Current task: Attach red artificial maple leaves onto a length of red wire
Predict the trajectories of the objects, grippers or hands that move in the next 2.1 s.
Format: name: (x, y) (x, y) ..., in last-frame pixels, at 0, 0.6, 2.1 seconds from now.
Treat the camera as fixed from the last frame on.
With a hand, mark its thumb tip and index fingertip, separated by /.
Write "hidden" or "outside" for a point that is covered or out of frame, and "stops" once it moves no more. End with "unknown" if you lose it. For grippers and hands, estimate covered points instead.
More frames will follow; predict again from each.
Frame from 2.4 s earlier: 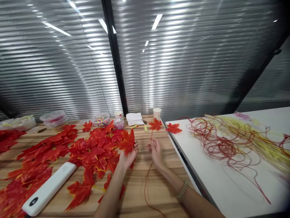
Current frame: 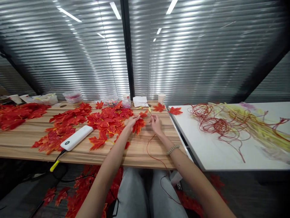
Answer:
right hand: (152, 117)/(151, 116) (150, 118)/(149, 117) (146, 118)/(146, 118)

